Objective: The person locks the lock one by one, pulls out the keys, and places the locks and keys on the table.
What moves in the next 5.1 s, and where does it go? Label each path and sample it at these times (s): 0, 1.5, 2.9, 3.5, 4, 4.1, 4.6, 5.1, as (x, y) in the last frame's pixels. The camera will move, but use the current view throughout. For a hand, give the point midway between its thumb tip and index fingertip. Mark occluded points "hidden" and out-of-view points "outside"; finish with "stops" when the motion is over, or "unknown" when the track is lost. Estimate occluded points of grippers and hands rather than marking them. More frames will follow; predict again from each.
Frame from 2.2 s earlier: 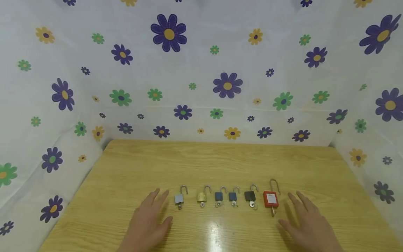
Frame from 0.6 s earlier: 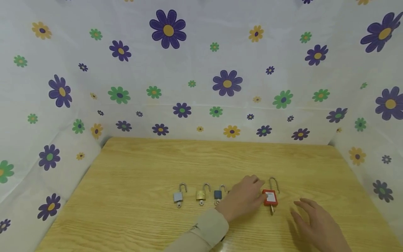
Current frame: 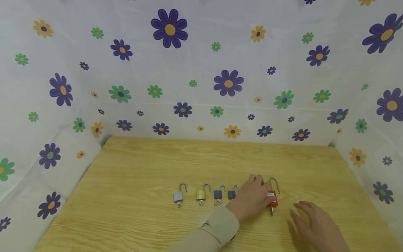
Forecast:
red padlock with white label: (272, 198) (277, 207) (259, 200) stops
large silver key: (272, 211) (278, 223) (256, 215) stops
left hand: (259, 188) (265, 204) (249, 199) (248, 198) (247, 197) (246, 196) stops
right hand: (280, 205) (281, 202) (273, 181) (254, 173) (252, 173) (252, 173) (252, 175) (250, 177)

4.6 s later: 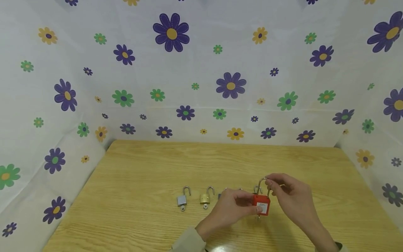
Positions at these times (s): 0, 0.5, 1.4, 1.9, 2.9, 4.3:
red padlock with white label: (261, 204) (261, 203) (254, 193) stops
large silver key: (259, 217) (260, 216) (256, 208) (258, 209) (256, 209) (257, 213)
left hand: (250, 198) (251, 196) (245, 187) stops
right hand: (256, 177) (255, 180) (257, 184) (248, 199) (244, 202) (246, 206)

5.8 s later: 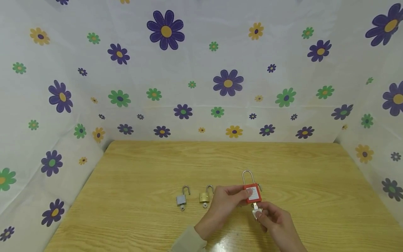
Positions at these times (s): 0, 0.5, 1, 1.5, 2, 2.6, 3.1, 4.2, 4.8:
red padlock with white label: (252, 193) (249, 189) (243, 187) (241, 190) (243, 192) (243, 192) (243, 192) (250, 193) (265, 189)
large silver key: (256, 211) (255, 211) (269, 208) (274, 208) (274, 211) (273, 211) (272, 212) stops
left hand: (241, 185) (239, 181) (234, 180) (232, 182) (233, 184) (233, 184) (232, 184) (239, 185) (253, 182)
right hand: (245, 203) (245, 205) (259, 204) (265, 203) (266, 206) (265, 206) (263, 206) (267, 209) (281, 204)

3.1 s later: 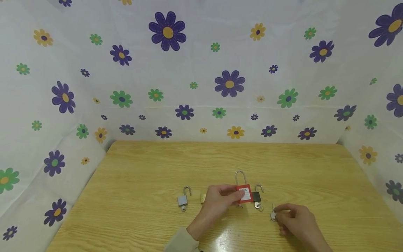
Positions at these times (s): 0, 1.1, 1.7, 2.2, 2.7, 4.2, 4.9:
red padlock with white label: (244, 193) (251, 194) (266, 190) (272, 194) stops
left hand: (234, 185) (241, 186) (254, 183) (259, 185) (260, 187) (244, 193) (241, 196)
right hand: (265, 208) (269, 210) (282, 206) (286, 208) (285, 208) (286, 210) (283, 210)

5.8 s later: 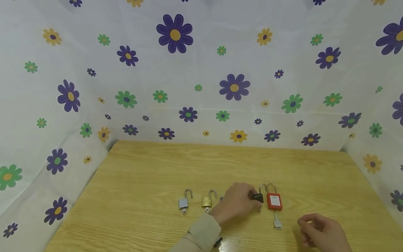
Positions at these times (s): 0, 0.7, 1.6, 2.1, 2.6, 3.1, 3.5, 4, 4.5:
black padlock: (258, 197) (252, 193) (250, 202) (251, 204) (252, 205) (250, 204) (252, 206) (252, 208) (253, 210)
small key with ring: (259, 208) (253, 206) (248, 214) (249, 216) (249, 216) (248, 215) (250, 218) stops
left hand: (250, 198) (245, 192) (242, 201) (243, 202) (243, 201) (241, 198) (243, 200) (243, 203) (243, 204)
right hand: (287, 215) (279, 213) (244, 187) (244, 187) (245, 187) (242, 193) (241, 195) (244, 200) (243, 201)

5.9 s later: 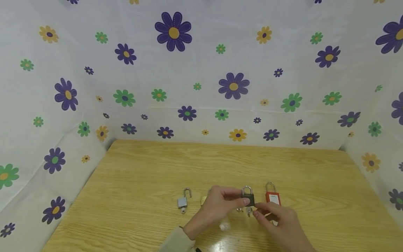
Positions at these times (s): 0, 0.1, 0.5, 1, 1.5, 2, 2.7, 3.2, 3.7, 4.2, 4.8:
black padlock: (248, 200) (248, 199) (250, 200) (250, 201) (250, 202) (252, 202) (252, 201) (235, 181) (232, 184) stops
small key with ring: (249, 211) (250, 211) (250, 213) (250, 218) (254, 218) (257, 218) (257, 216) (255, 215) (259, 222) stops
left hand: (239, 194) (240, 193) (241, 193) (242, 196) (242, 197) (243, 197) (243, 195) (226, 177) (224, 179) stops
right hand: (243, 205) (241, 206) (240, 205) (240, 208) (243, 210) (247, 212) (248, 209) (246, 211) (251, 220) stops

